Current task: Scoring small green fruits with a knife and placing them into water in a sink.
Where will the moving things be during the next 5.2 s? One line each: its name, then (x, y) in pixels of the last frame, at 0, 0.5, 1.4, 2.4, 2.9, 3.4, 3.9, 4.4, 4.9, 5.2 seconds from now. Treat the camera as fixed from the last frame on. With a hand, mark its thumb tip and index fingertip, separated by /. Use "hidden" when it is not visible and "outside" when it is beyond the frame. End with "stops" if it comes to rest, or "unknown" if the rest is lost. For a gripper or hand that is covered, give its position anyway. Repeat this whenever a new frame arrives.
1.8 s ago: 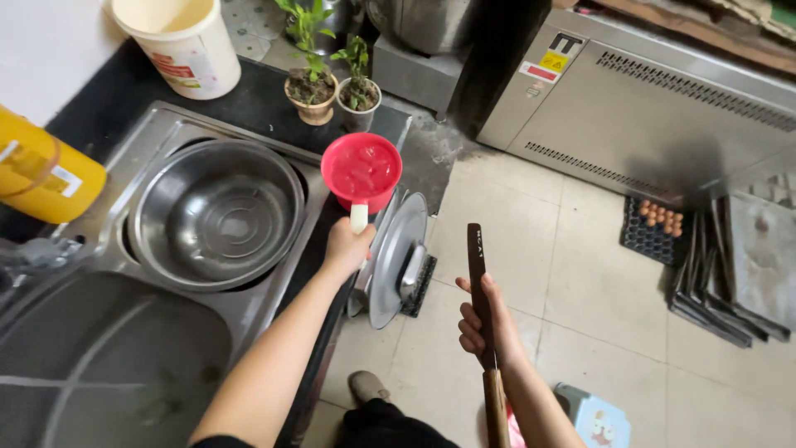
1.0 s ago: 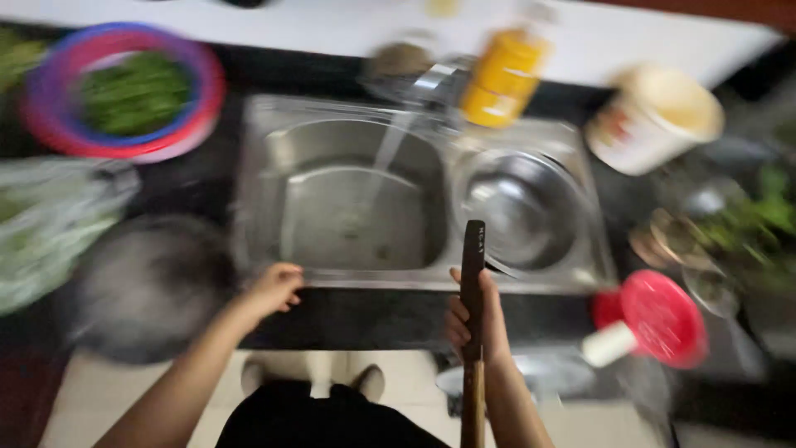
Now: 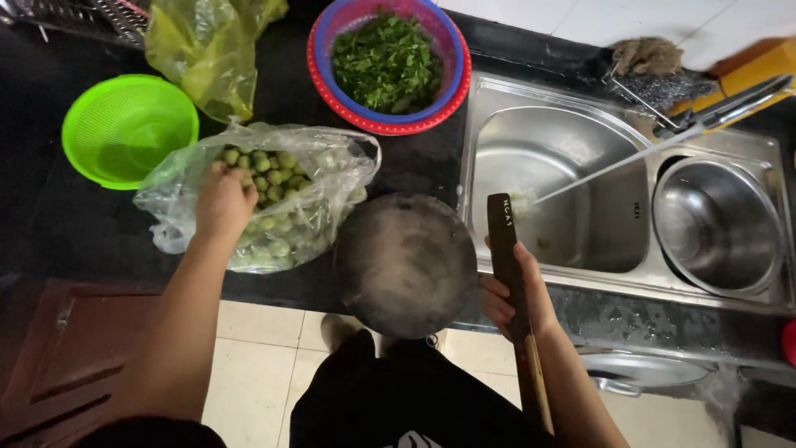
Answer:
knife with wooden handle: (515, 299) (500, 281) (499, 255) (510, 246) (544, 279) (520, 258) (529, 253) (526, 260) (525, 250) (526, 251)
small green fruit: hidden (444, 235) (485, 221) (509, 229) (502, 219) (507, 222) (523, 223) (523, 227) (522, 223) (509, 208)
left hand: (256, 187)/(248, 172) (428, 231)/(437, 232) (479, 219)/(486, 221) (501, 231)/(512, 229) (499, 223)/(504, 198) (498, 224)/(507, 213) (517, 236)/(527, 207) (523, 236)/(524, 241) (515, 221)/(523, 242) (501, 210)/(509, 210)
right hand: (524, 240)/(486, 243) (508, 250)/(481, 239) (501, 258)/(503, 210) (518, 257)/(521, 217) (562, 245)/(528, 216) (522, 271)/(528, 218) (537, 262)/(533, 215) (527, 279)/(534, 218) (526, 262)/(533, 207) (533, 263)/(535, 210)

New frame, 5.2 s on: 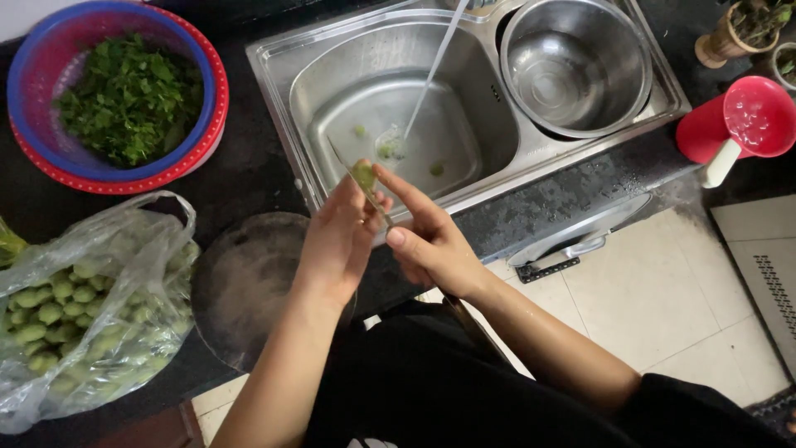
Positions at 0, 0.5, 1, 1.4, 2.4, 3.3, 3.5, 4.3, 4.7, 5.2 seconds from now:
knife with wooden handle: (387, 220) (388, 218) (391, 230) (385, 217) (382, 222) (450, 244) (431, 254) (393, 267) (355, 255) (348, 262)
small green fruit: (363, 175) (373, 183) (371, 192) (372, 192) (373, 197) hidden hidden hidden hidden hidden
small green fruit: hidden hidden hidden hidden hidden hidden hidden (301, 224) (336, 214) (332, 226)
left hand: (354, 184)/(366, 175) (363, 189)/(372, 177) (370, 200)/(367, 185) (375, 215)/(374, 188) (360, 203)/(384, 199) (114, 284)/(107, 277) (142, 274)/(129, 266) (285, 235)/(292, 210) (318, 224)/(334, 218) (328, 240)/(340, 237)
right hand: (393, 234)/(380, 169) (395, 235)/(386, 167) (395, 251)/(382, 175) (404, 239)/(380, 174) (392, 234)/(378, 178) (441, 201)/(407, 192) (414, 207)/(383, 206) (375, 233)/(348, 217) (359, 262)/(340, 207) (353, 282)/(340, 208)

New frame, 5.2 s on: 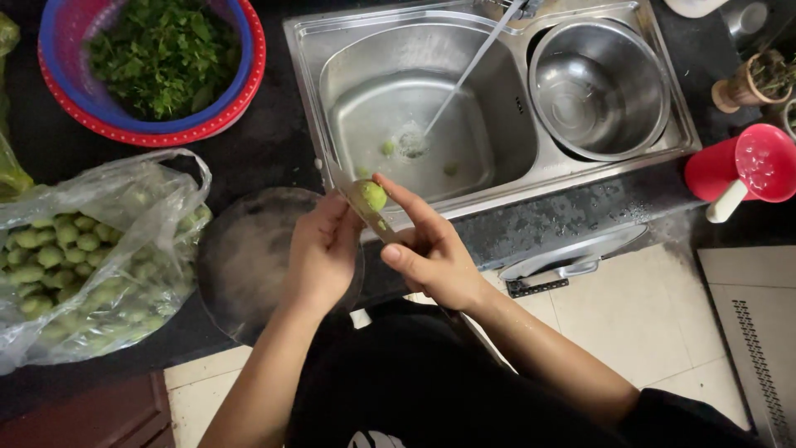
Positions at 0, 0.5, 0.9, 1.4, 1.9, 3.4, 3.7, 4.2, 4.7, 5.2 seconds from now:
knife with wooden handle: (384, 231) (391, 229) (390, 223) (441, 235) (401, 225) (401, 223) (394, 223) (430, 209) (457, 241) (429, 246)
small green fruit: (371, 195) (384, 200) (380, 191) (361, 169) (382, 183) (371, 183) (382, 189) (375, 147) hidden hidden
left hand: (365, 208)/(376, 208) (381, 210)/(388, 194) (378, 204)/(383, 194) (361, 178)/(349, 150) (364, 185)/(378, 182) (378, 202)/(380, 176) (362, 191)/(387, 209) (386, 153)/(376, 147) (191, 182)/(196, 177) (124, 226)/(124, 211)
right hand: (389, 250)/(381, 179) (399, 244)/(387, 182) (394, 236)/(385, 176) (443, 209)/(403, 168) (408, 240)/(396, 170) (412, 238)/(386, 166) (396, 236)/(386, 171) (438, 208)/(424, 158) (457, 202)/(427, 173) (419, 209)/(392, 188)

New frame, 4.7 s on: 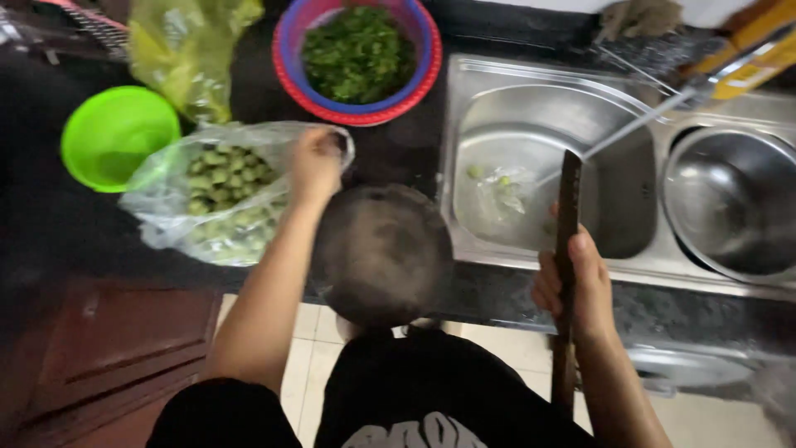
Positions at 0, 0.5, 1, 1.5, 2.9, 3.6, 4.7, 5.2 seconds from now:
knife with wooden handle: (566, 274) (536, 268) (523, 263) (523, 273) (485, 276) (487, 273) (500, 266) (514, 263)
small green fruit: hidden hidden (328, 166) (475, 213) (476, 219) (487, 212) (499, 212) (509, 223)
left hand: (328, 146)/(332, 144) (258, 164)/(262, 153) (319, 177)/(324, 155) (470, 227)/(475, 191) (474, 226)/(482, 200) (474, 219)/(488, 197) (487, 230)/(495, 190) (499, 238)/(502, 208)
right hand: (583, 237)/(556, 203) (542, 231)/(516, 206) (531, 234)/(513, 206) (536, 246)/(504, 214) (479, 320)/(509, 216) (481, 317)/(509, 220) (494, 297)/(515, 214) (519, 287)/(520, 213)

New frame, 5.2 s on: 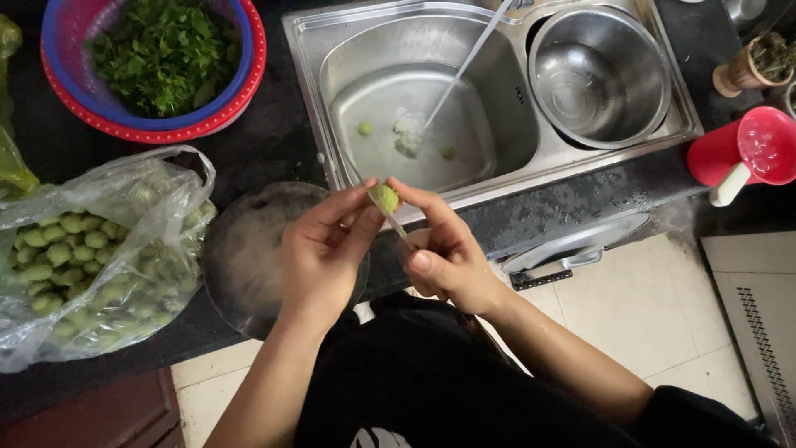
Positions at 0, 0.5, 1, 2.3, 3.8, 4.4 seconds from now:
knife with wooden handle: (404, 236) (398, 231) (387, 233) (388, 221) (480, 204) (557, 169)
small green fruit: (384, 198) (379, 197) (377, 203) (374, 185) (387, 106) hidden
left hand: (381, 217)/(371, 185) (376, 214)/(387, 194) (368, 214)/(391, 213) (370, 193)/(377, 181) (402, 125)/(391, 132) (445, 17)/(442, 19)
right hand: (415, 260)/(394, 182) (412, 250)/(387, 182) (401, 258)/(383, 187) (400, 238)/(388, 170) (479, 180)/(470, 143) (578, 140)/(534, 138)

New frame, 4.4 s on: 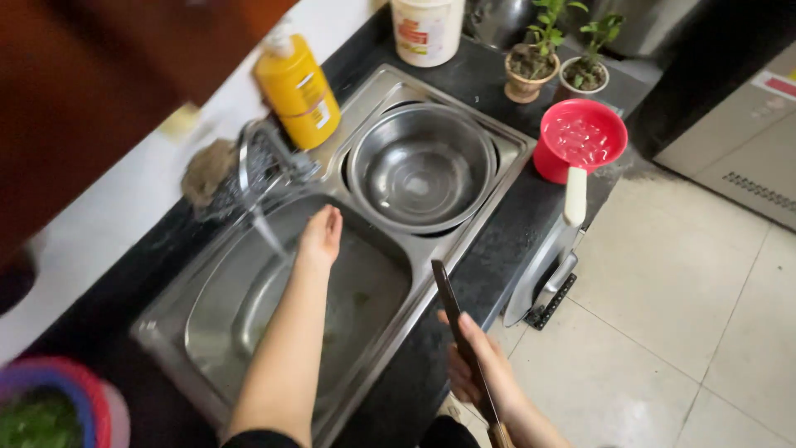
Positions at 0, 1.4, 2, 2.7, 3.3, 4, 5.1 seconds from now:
knife with wooden handle: (468, 351) (491, 334) outside outside outside outside outside
left hand: (325, 207)/(324, 208) (337, 280)/(333, 277) outside outside outside outside outside
right hand: (469, 318)/(434, 318) (493, 299)/(461, 298) outside outside outside outside outside

